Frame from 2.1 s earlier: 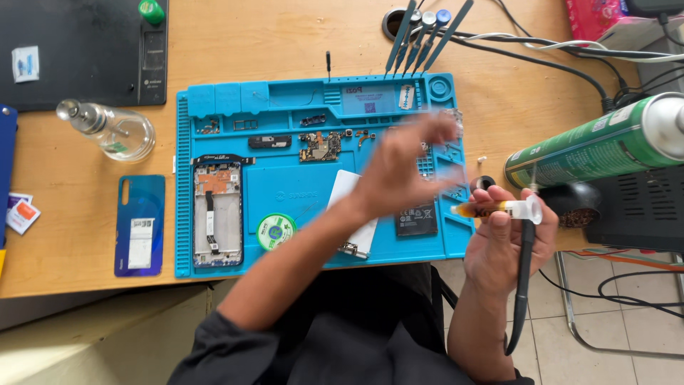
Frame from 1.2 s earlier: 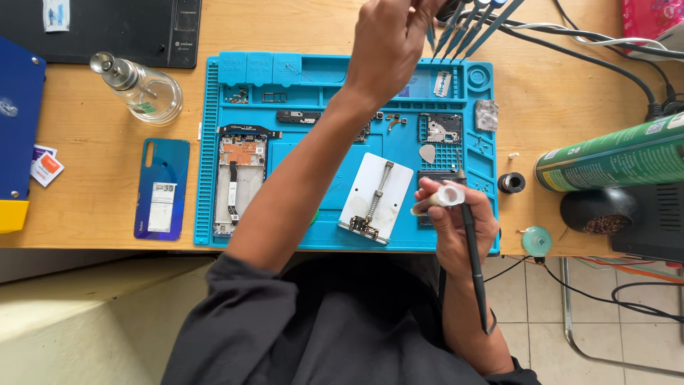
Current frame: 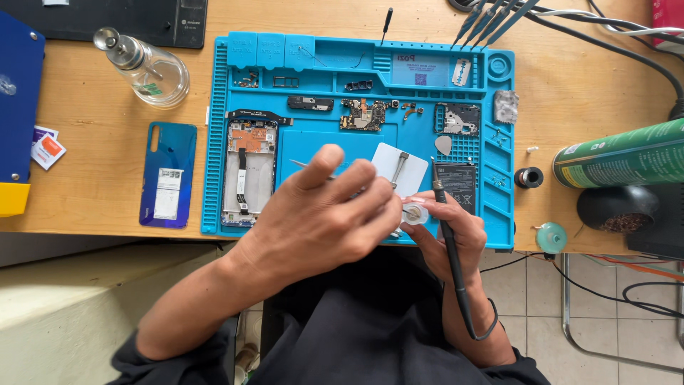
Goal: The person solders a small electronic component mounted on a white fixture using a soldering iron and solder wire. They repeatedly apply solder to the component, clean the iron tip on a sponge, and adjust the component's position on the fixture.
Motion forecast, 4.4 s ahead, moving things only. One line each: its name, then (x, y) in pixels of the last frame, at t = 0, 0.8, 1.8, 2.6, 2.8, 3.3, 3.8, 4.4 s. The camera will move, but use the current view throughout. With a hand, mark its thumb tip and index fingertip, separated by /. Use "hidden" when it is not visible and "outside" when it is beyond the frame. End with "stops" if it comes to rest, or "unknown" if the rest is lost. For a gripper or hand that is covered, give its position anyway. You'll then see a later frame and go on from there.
black soldering iron: (449, 235) (460, 255) (455, 240) (458, 237) (459, 225) (511, 225) (583, 235) (547, 160)
amber flux syringe: (411, 214) hidden hidden hidden (404, 221) (472, 193) (550, 195) (546, 126)
flat blue-grey metal pry tool: (321, 172) hidden hidden hidden hidden (430, 98) outside outside
left hand: (388, 185)/(381, 200) (412, 186)/(400, 201) (415, 179)/(393, 197) (414, 178)/(396, 194) (401, 162)/(402, 174) (427, 135)/(445, 104) outside (474, 7)/outside
right hand: (402, 226)/(418, 208) (405, 208)/(420, 197) (407, 199)/(414, 191) (410, 196)/(423, 195) (418, 202)/(426, 199) (458, 205)/(486, 192) (538, 203)/(573, 196) (532, 136)/(526, 115)

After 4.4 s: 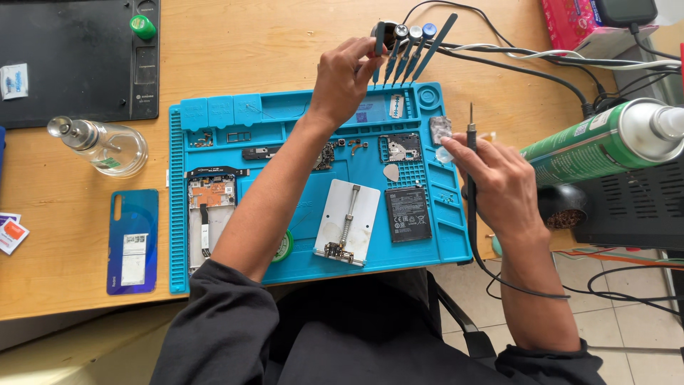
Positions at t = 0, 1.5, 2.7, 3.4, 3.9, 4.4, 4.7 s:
black soldering iron: (471, 176) (572, 268) (430, 266) (375, 271) stops
amber flux syringe: (466, 147) (483, 123) stops
white fixture with small circuit board: (347, 221) (347, 221) (341, 232) (329, 229) stops
left hand: (384, 56)/(387, 50) (487, 137)/(495, 102) (350, 272)/(316, 235) (324, 275)/(292, 245) stops
right hand: (456, 157)/(445, 140) (560, 262)/(557, 247) (407, 257)/(419, 260) (344, 263)/(359, 269) (341, 262)/(354, 264) stops

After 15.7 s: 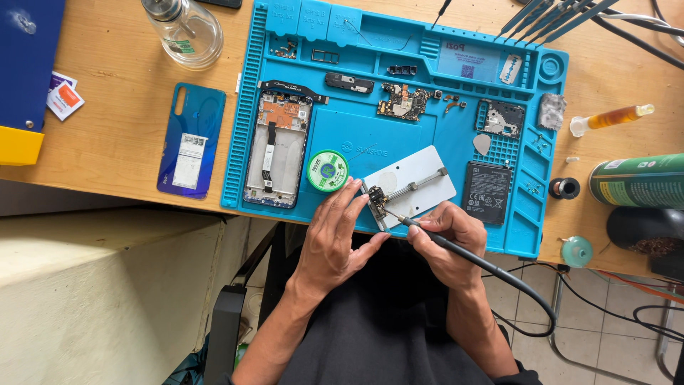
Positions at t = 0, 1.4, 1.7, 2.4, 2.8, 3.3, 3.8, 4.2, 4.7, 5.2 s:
black soldering iron: (440, 241) (485, 253) (561, 288) (460, 268) (498, 276) (588, 298) (491, 293) (477, 271) (469, 264) (470, 250)
white fixture with small circuit board: (409, 188) (407, 190) (412, 194) (416, 194) (399, 199) (395, 190) stops
round mint-green solder wick spool: (576, 251) (576, 251) (576, 251) (576, 251) (576, 251) (580, 252) (446, 261) (411, 271) (395, 262) (369, 229)
left hand: (388, 231)/(369, 195) (394, 233)/(370, 191) (404, 240)/(371, 194) (414, 243)/(370, 200) (409, 247)/(363, 209) (420, 259)/(368, 216) (434, 292)/(438, 274) (400, 278)/(416, 264) (389, 267)/(403, 249) (371, 243)/(374, 207)
right hand: (412, 225)/(426, 231) (461, 242)/(477, 242) (533, 272)/(551, 279) (431, 253)/(443, 257) (487, 271)/(483, 251) (561, 255)/(582, 260) (440, 281)/(472, 270) (425, 271)/(444, 257) (423, 250)/(444, 253) (493, 256)/(460, 225)

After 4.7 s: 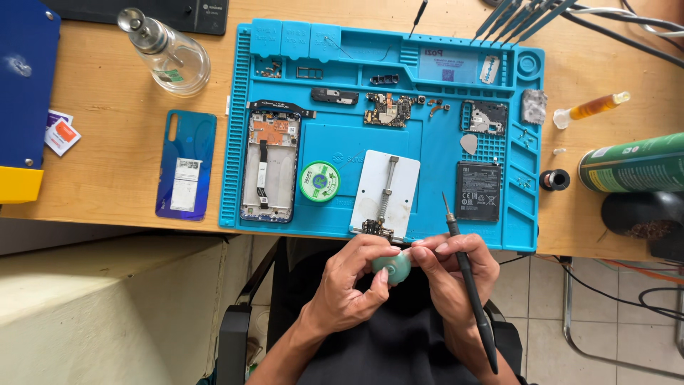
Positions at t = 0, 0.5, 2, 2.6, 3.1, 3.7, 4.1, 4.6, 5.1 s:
black soldering iron: (464, 262) (464, 249) (448, 257) (446, 259) (443, 261) (445, 260) (446, 262) (444, 262) (441, 262)
round mint-green solder wick spool: (391, 266) (362, 236) (367, 222) stops
left hand: (385, 272)/(397, 253) (366, 249)/(365, 214) (374, 239)/(378, 214) stops
right hand: (418, 252)/(439, 253) (486, 253)/(452, 225) (420, 236)/(430, 253) (417, 238)/(430, 256) (412, 239)/(426, 254) (415, 238)/(428, 254) (418, 240)/(431, 256) (412, 241)/(427, 253) (409, 241)/(424, 253)

